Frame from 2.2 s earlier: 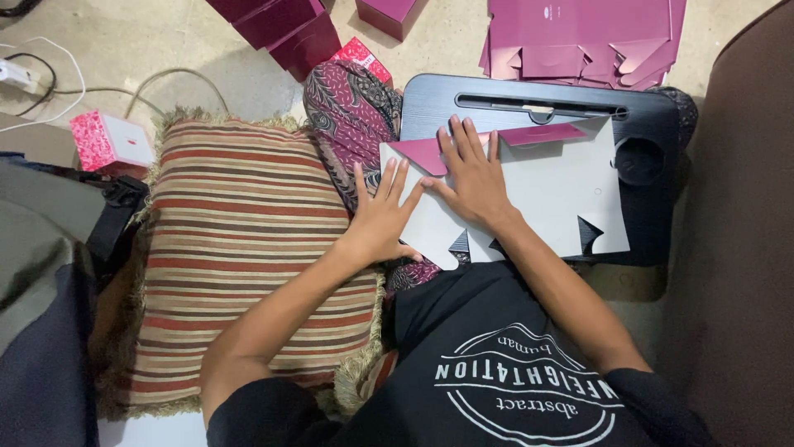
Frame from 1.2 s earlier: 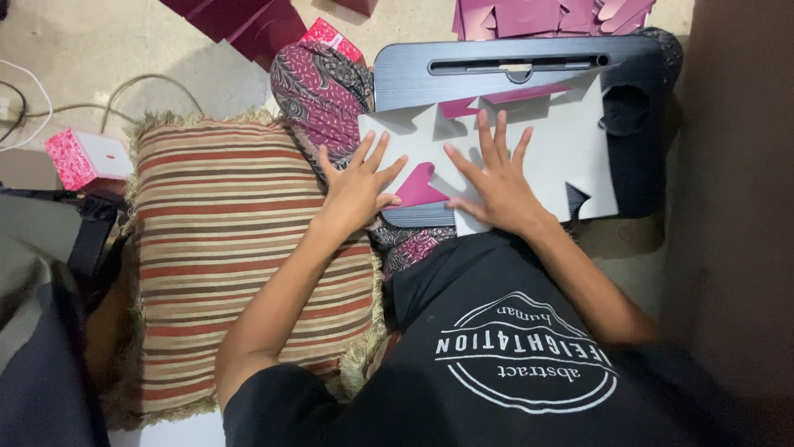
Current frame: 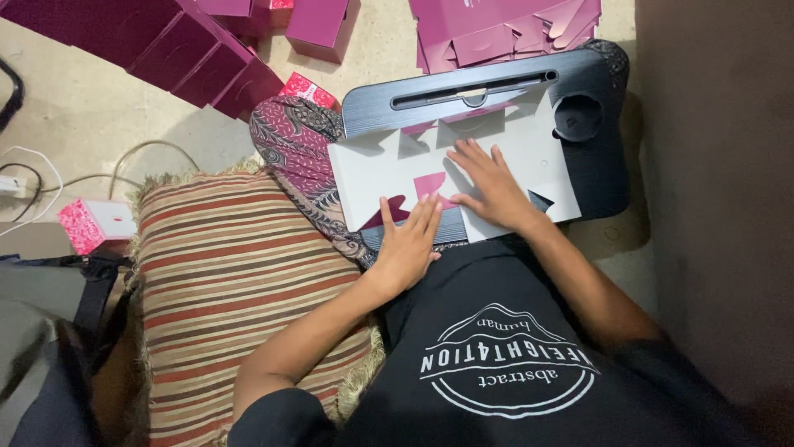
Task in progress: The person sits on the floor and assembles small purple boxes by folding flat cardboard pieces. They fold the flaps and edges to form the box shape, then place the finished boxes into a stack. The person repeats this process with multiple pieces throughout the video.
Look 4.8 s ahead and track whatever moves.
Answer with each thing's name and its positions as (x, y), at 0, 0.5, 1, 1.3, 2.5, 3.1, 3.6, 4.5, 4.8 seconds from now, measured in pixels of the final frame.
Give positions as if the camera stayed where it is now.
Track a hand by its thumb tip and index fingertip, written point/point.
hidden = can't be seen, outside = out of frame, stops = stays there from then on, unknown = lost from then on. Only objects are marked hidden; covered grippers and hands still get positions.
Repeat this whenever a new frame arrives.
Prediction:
purple cardboard box: (453, 168) (421, 170) (409, 185) (404, 185) (391, 184) (386, 179) (383, 189) (383, 225) (386, 210)
left hand: (436, 256)/(440, 205) (429, 260)/(421, 203) (436, 264)/(429, 212) (429, 261)/(427, 211) (406, 249)/(410, 215) (423, 204)/(414, 170) (425, 201)/(432, 182) (430, 241)/(435, 188) (413, 208)/(403, 182)
right hand: (450, 204)/(447, 156) (484, 228)/(470, 188) (434, 214)/(449, 153) (480, 208)/(493, 142) (485, 190)/(502, 182) (484, 180)/(496, 176) (456, 172)/(457, 161) (431, 240)/(435, 203) (452, 208)/(454, 211)

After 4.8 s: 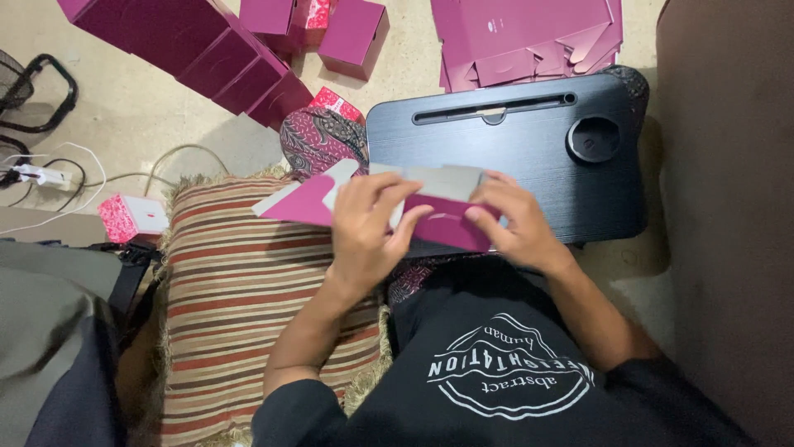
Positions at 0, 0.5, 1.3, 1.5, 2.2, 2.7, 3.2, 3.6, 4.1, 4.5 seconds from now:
purple cardboard box: (403, 207) (429, 175) (471, 136) (471, 147) (410, 146) (422, 137) (435, 127) (442, 126) stops
left hand: (429, 208)/(421, 182) (406, 180)/(391, 139) (441, 203)/(427, 156) (400, 178)/(382, 127) (443, 215)/(430, 198) (424, 210)/(431, 197) (438, 200)/(434, 203) (434, 194)/(430, 199) (446, 198)/(443, 200) (452, 203)/(449, 185)
right hand: (467, 212)/(469, 216) (504, 185)/(502, 202) (436, 248)/(429, 204) (460, 243)/(449, 233) (444, 241)/(428, 198) (452, 206)/(448, 153) (468, 174)/(477, 132) (476, 170)/(486, 135) (464, 174)/(465, 171) (464, 178)/(469, 176)

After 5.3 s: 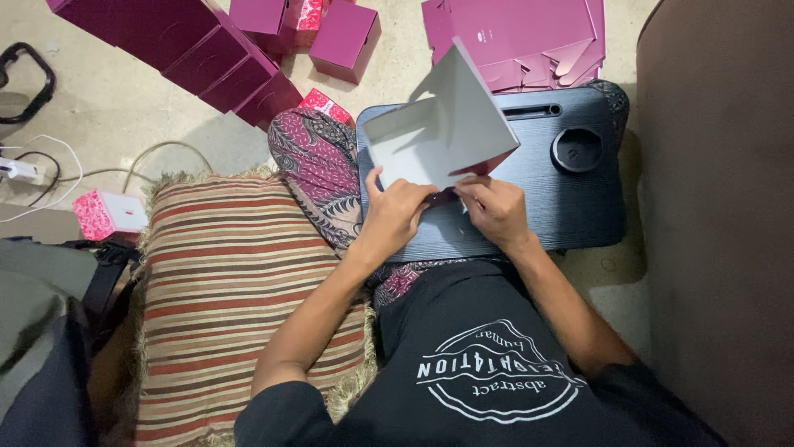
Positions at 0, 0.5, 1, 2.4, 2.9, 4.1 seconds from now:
purple cardboard box: (439, 130) (464, 169) (454, 170) (420, 145) (411, 209) (451, 262)
left hand: (427, 202)/(435, 190) (430, 199)/(422, 180) (444, 208)/(446, 201) (458, 259)/(454, 202) (364, 163)/(348, 132) (423, 214)/(426, 208)
right hand: (457, 187)/(459, 190) (479, 190)/(476, 189) (470, 194)/(468, 198) (453, 210)/(459, 179) (477, 239)/(461, 206) (472, 237)/(463, 211)

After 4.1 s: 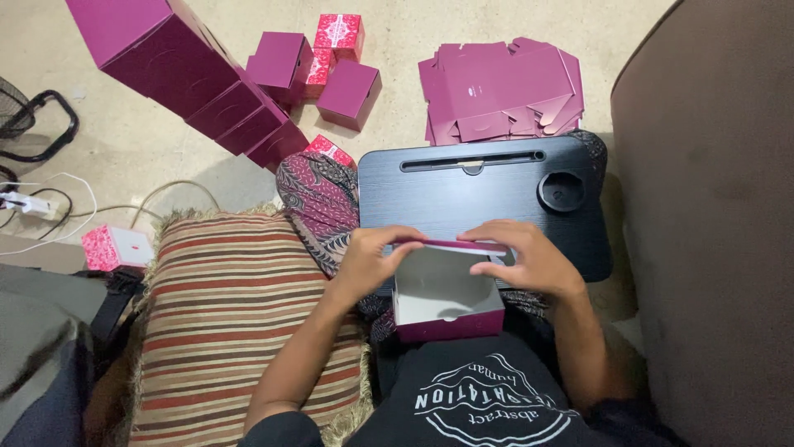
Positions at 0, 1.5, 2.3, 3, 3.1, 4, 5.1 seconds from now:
purple cardboard box: (448, 288) (439, 231) (438, 238) (437, 238) (437, 238) (437, 205) (438, 200)
left hand: (421, 244)/(424, 239) (398, 212)/(394, 186) (389, 214)/(393, 186) (391, 216)/(396, 188) (391, 216)/(397, 188) (393, 223)/(402, 210) (408, 249)/(403, 204)
right hand: (467, 266)/(458, 242) (481, 227)/(484, 188) (486, 233)/(487, 198) (478, 233)/(485, 201) (480, 233)/(485, 201) (470, 232)/(473, 199) (469, 226)/(468, 210)

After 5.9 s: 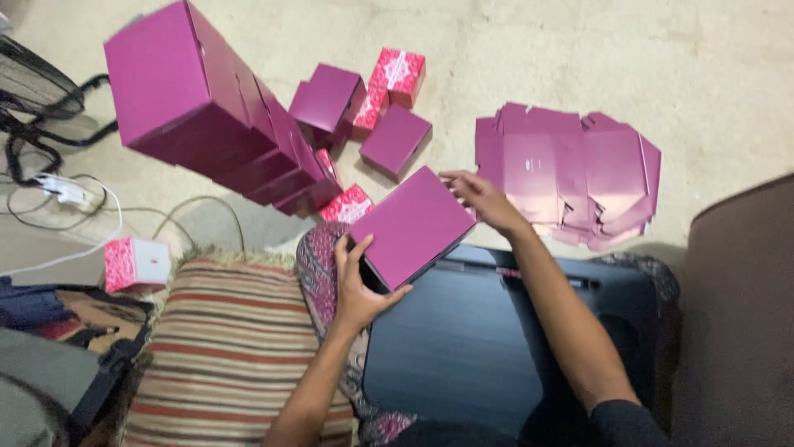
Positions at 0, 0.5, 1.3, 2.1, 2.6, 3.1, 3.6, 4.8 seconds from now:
purple cardboard box: (411, 228) (406, 135) (399, 122) stops
flat purple cardboard box blank: (566, 168) (566, 168) (566, 168) (553, 183) (559, 175) (549, 159) (555, 138) (473, 293)
left hand: (411, 291)/(372, 239) (416, 166)/(373, 123) (465, 160)/(462, 129) (510, 180)/(485, 137) (515, 147)/(497, 131) (495, 146)/(490, 152) (518, 106)/(514, 112) (455, 377)/(489, 376)
right hand: (454, 185)/(439, 175) (448, 229)/(442, 216) (449, 212)/(448, 205) (476, 220)/(471, 228) (466, 212)/(464, 208) (467, 201)/(468, 206) (460, 207)/(458, 203) (529, 183)/(482, 164)

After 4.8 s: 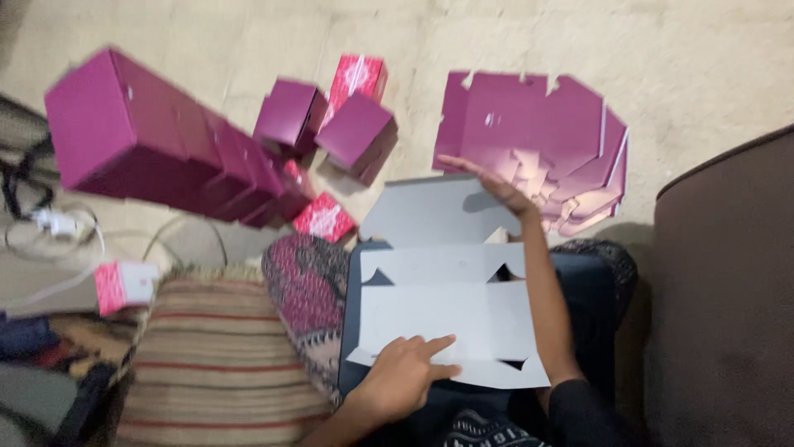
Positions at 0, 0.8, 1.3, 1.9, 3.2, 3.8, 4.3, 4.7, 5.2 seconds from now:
flat purple cardboard box blank: (447, 286) (420, 345) (426, 364) (426, 376) (418, 371) (420, 369) (427, 372) (431, 365) (410, 382)
left hand: (424, 370)/(458, 368) (380, 270)/(391, 250) (373, 329)/(406, 304) (383, 344)/(416, 319) (377, 300)/(401, 290) (380, 379)/(410, 371) (383, 369)/(410, 366) (387, 369)/(412, 367) (369, 338)/(378, 318)
right hand: (485, 175)/(443, 158) (462, 267)/(443, 262) (464, 336)/(431, 310) (423, 406)/(438, 327) (433, 400)/(445, 372) outside/(407, 424) (385, 352)/(391, 308) (435, 352)/(458, 302) (566, 417)/(559, 345)

